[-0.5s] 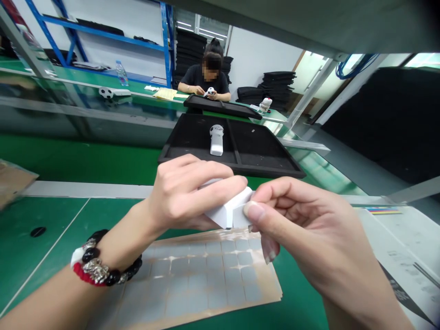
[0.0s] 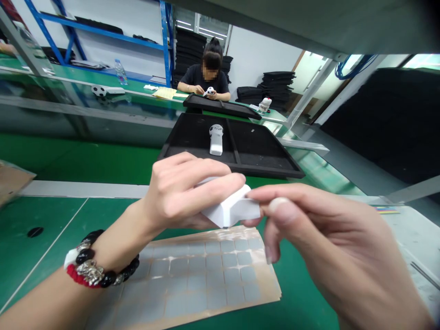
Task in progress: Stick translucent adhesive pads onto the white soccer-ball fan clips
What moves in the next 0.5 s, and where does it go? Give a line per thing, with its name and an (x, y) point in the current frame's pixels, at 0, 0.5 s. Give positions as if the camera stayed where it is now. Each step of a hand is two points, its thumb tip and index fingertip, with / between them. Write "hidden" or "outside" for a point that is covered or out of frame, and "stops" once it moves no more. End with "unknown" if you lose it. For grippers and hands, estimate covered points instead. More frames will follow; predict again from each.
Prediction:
white soccer-ball fan clip: (223, 205) (229, 223)
translucent adhesive pad: (246, 211) (246, 229)
left hand: (240, 206)/(240, 187) (259, 219)/(260, 180)
right hand: (264, 198)/(254, 189) (251, 207)/(214, 228)

